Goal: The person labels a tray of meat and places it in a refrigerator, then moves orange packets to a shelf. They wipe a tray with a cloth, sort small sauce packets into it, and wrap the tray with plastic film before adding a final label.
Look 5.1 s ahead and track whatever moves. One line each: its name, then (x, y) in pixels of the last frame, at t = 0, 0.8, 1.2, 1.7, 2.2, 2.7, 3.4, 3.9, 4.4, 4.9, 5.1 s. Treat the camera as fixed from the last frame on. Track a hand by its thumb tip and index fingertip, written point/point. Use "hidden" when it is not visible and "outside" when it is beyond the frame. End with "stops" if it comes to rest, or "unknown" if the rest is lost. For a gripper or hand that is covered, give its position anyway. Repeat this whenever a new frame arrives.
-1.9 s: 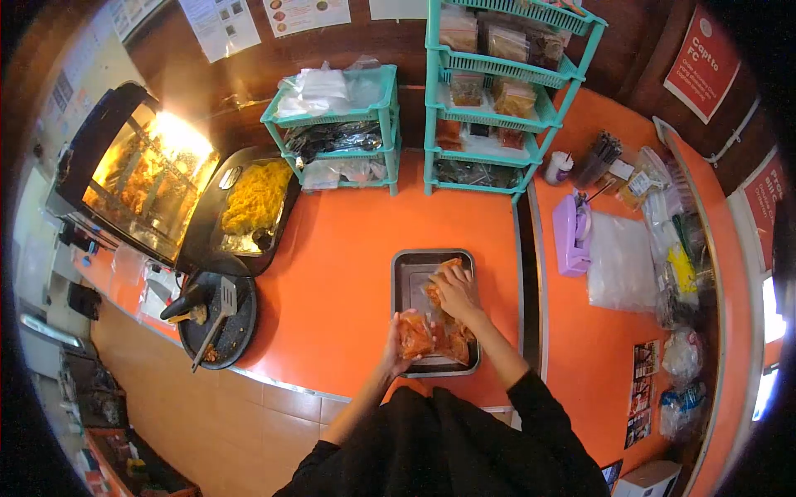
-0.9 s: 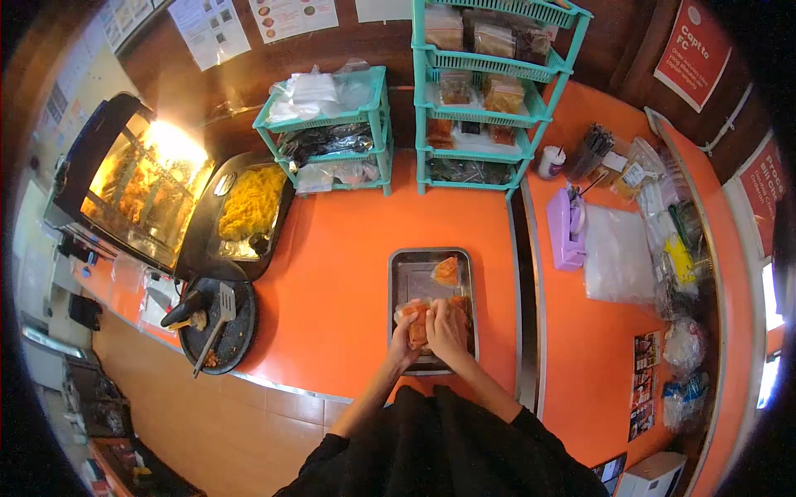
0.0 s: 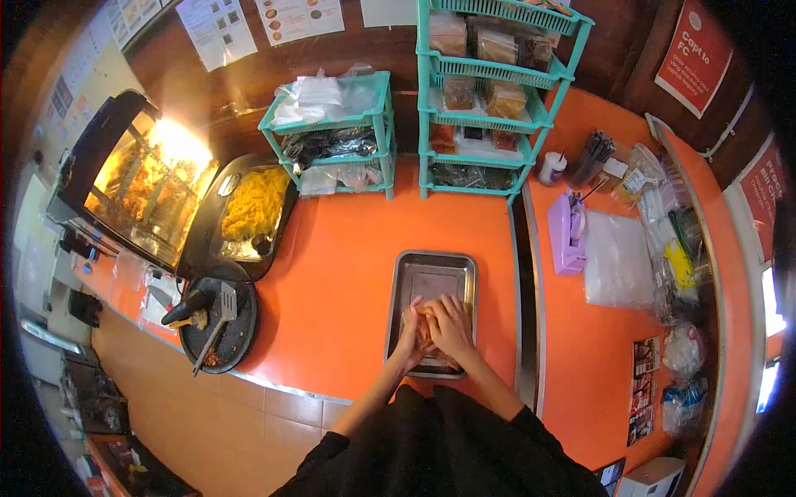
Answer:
stack of orange packets: (424, 328) (418, 336) (432, 329) (491, 190) (514, 147) (501, 152) (507, 153) (510, 146) stops
stack of orange packets: (449, 328) (449, 328) (449, 328) (449, 328) (449, 328) (449, 328) (449, 328) (449, 328) (430, 308) (393, 318) (395, 325)
left hand: (411, 304)/(423, 297) (406, 318)/(420, 311) (429, 315)/(435, 302) (502, 180)/(498, 184) (513, 133)/(508, 131) (510, 150)/(501, 137) (503, 158)/(495, 138) (426, 294)/(430, 288) (417, 291)/(422, 295) (398, 315)/(396, 288) (393, 306)/(402, 291)
right hand: (433, 311)/(432, 301) (420, 349)/(413, 328) (436, 311)/(455, 289) (505, 178)/(505, 172) (560, 214)/(544, 211) (546, 219)/(532, 219) (520, 212)/(514, 210) (444, 305)/(442, 298) (436, 291)/(440, 297) (432, 336)/(436, 323) (436, 323)/(438, 314)

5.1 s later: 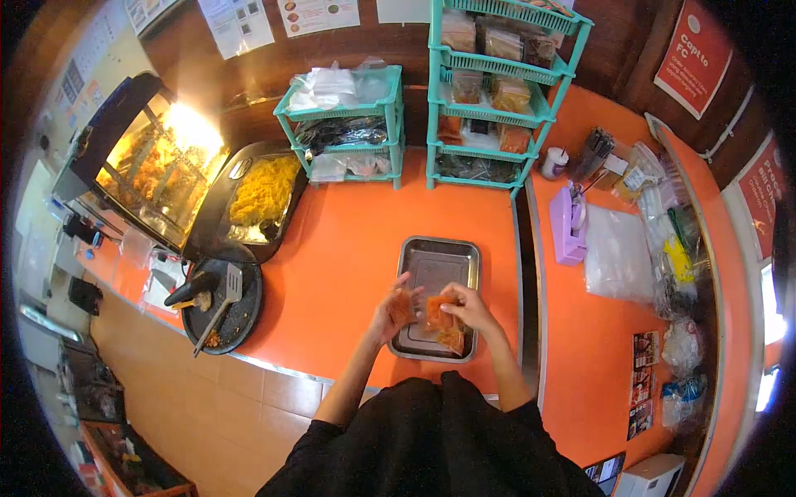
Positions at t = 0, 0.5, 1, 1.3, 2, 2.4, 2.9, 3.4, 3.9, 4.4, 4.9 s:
stack of orange packets: (400, 306) (415, 319) (419, 303) (422, 305) (429, 300) (427, 317) (409, 310) (435, 310) (438, 291) (520, 143) (516, 136)
left hand: (399, 287)/(408, 273) (403, 295)/(422, 286) (434, 302)/(430, 289) (435, 306)/(432, 293) (433, 297)/(427, 288) (420, 292)/(440, 295) (412, 300)/(413, 289) (431, 291)/(443, 291) (441, 280)/(448, 265) (514, 147)/(514, 146) (517, 140)/(507, 129)
right hand: (440, 305)/(443, 296) (435, 319)/(439, 292) (435, 302)/(443, 295) (439, 299)/(447, 299) (463, 284)/(469, 270) (431, 300)/(428, 296) (451, 322)/(458, 312) (450, 289)/(458, 297) (450, 292)/(460, 274) (526, 153)/(535, 142) (520, 151)/(520, 141)

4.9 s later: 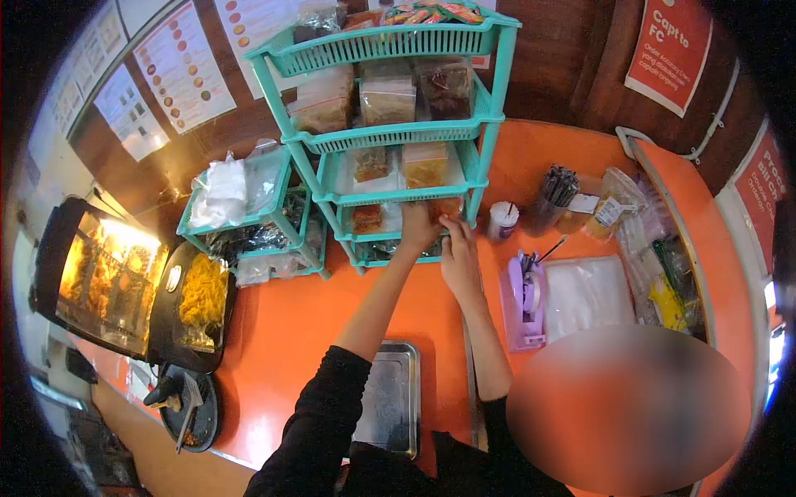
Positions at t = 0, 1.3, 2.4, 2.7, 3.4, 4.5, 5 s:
steel tray: (383, 400) (360, 400) outside outside hidden hidden hidden
left hand: (445, 209)/(432, 197) (305, 417)/(285, 404) outside outside unknown
right hand: (443, 235)/(442, 220) (390, 387)/(399, 384) (155, 451)/(162, 446) (124, 461)/(129, 459) unknown

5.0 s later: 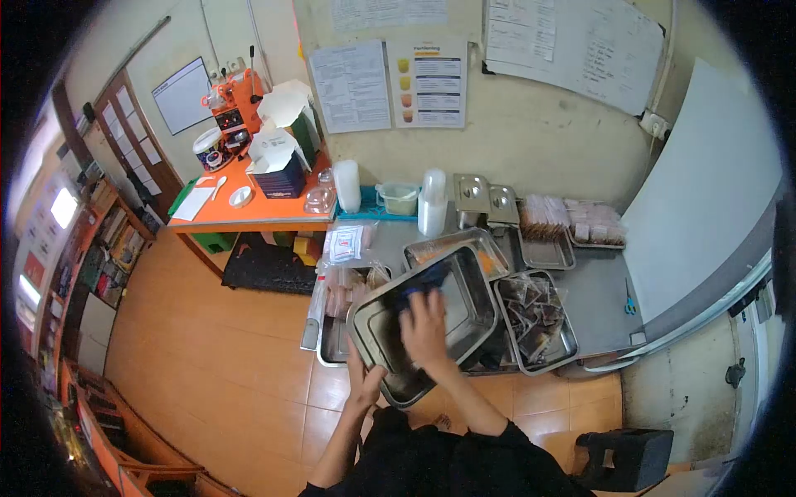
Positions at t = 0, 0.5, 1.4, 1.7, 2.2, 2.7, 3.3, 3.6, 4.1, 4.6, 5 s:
steel tray: (423, 323) (447, 322) (432, 336) (420, 343) (432, 348) (541, 378) (596, 315) (592, 308) (592, 317) stops
blue cloth: (417, 302) (406, 359) (399, 322) (484, 295) (481, 359) (475, 415) (621, 415) (642, 347) (626, 272) (620, 275) (620, 275)
left hand: (380, 363)/(367, 323) (380, 345)/(372, 300) (366, 352)/(370, 313) (365, 359)/(365, 315) (377, 342)/(377, 302) (517, 367)/(535, 325) (587, 300)/(576, 286) (578, 296)/(569, 287) (587, 336)/(582, 321) (576, 351)/(572, 339) (578, 311)/(566, 302)
right hand: (409, 309)/(416, 295) (411, 379)/(412, 374) (383, 329)/(390, 314) (472, 299)/(482, 288) (487, 367)/(495, 370) (494, 387)/(490, 392) (639, 397)/(635, 398) (650, 336)/(655, 330) (637, 271)/(637, 257) (553, 322)/(548, 305) (574, 303)/(572, 306)

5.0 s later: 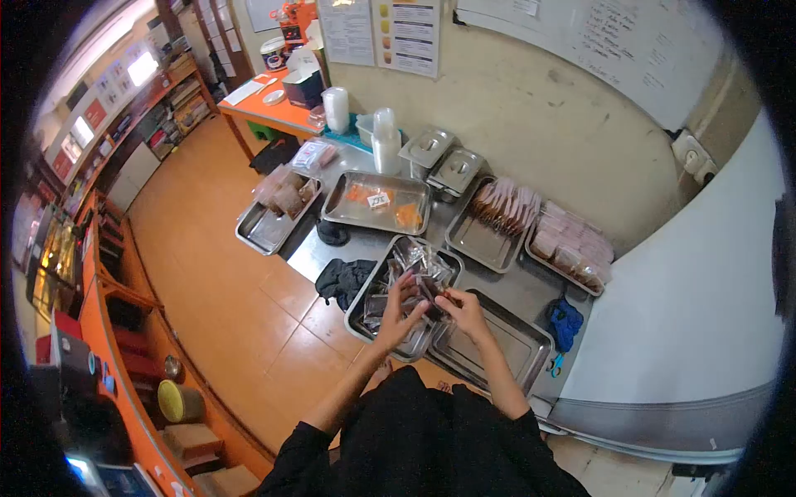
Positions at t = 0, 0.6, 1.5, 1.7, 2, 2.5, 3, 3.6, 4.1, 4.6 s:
dark sauce packet: (435, 298) (488, 332) (490, 318) (490, 318) (490, 318) (490, 318) (490, 318) hidden hidden hidden
dark sauce packet: (413, 291) (435, 297) (460, 330) (465, 338) (473, 349) (473, 349) (473, 349) (473, 349) hidden hidden
dark sauce packet: hidden hidden (411, 260) (417, 269) (440, 285) (520, 334) (527, 342) hidden hidden hidden
dark sauce packet: hidden hidden hidden hidden hidden hidden hidden (384, 305) (376, 306) (400, 271)
left hand: (426, 303)/(418, 283) (434, 294)/(433, 291) (374, 320)/(377, 314) (369, 317)/(373, 312) (405, 295)/(406, 285) (479, 323)/(476, 294) (490, 321)/(489, 308) (378, 318)/(379, 305) (368, 315)/(367, 306) (409, 273)/(406, 264)
right hand: (438, 295)/(440, 300) (501, 316)/(498, 318) (420, 278)/(403, 252) (429, 275)/(412, 261) (443, 286)/(439, 276) (525, 330)/(527, 325) (537, 336)/(537, 333) (454, 312)/(450, 292) (416, 282)/(411, 272) (426, 266)/(421, 271)

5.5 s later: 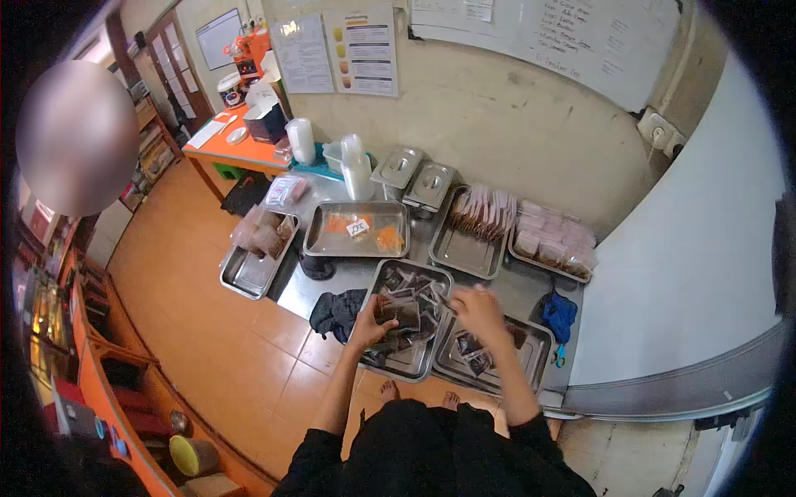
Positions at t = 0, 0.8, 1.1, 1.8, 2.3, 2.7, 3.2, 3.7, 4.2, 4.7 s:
dark sauce packet: hidden (451, 304) (484, 306) hidden hidden hidden hidden hidden hidden hidden
dark sauce packet: hidden hidden hidden (399, 306) (341, 347) (378, 336) (499, 338) hidden hidden hidden
dark sauce packet: hidden hidden hidden hidden hidden hidden hidden hidden (437, 294) (514, 317)
left hand: (398, 318)/(386, 297) (391, 317)/(378, 292) (428, 329)/(426, 299) (402, 306)/(400, 302) (338, 339)/(334, 338) (375, 329)/(371, 327) (490, 338)/(487, 330) (377, 334)/(378, 328) (385, 320)/(385, 313) (424, 317)/(426, 302)
right hand: (448, 299)/(448, 292) (463, 303)/(464, 298) (497, 309)/(497, 304) (436, 329)/(436, 302) (403, 311)/(407, 308) (493, 319)/(497, 320) (544, 339)/(552, 327) (390, 310)/(399, 283) (434, 296)/(430, 291) (514, 325)/(517, 321)

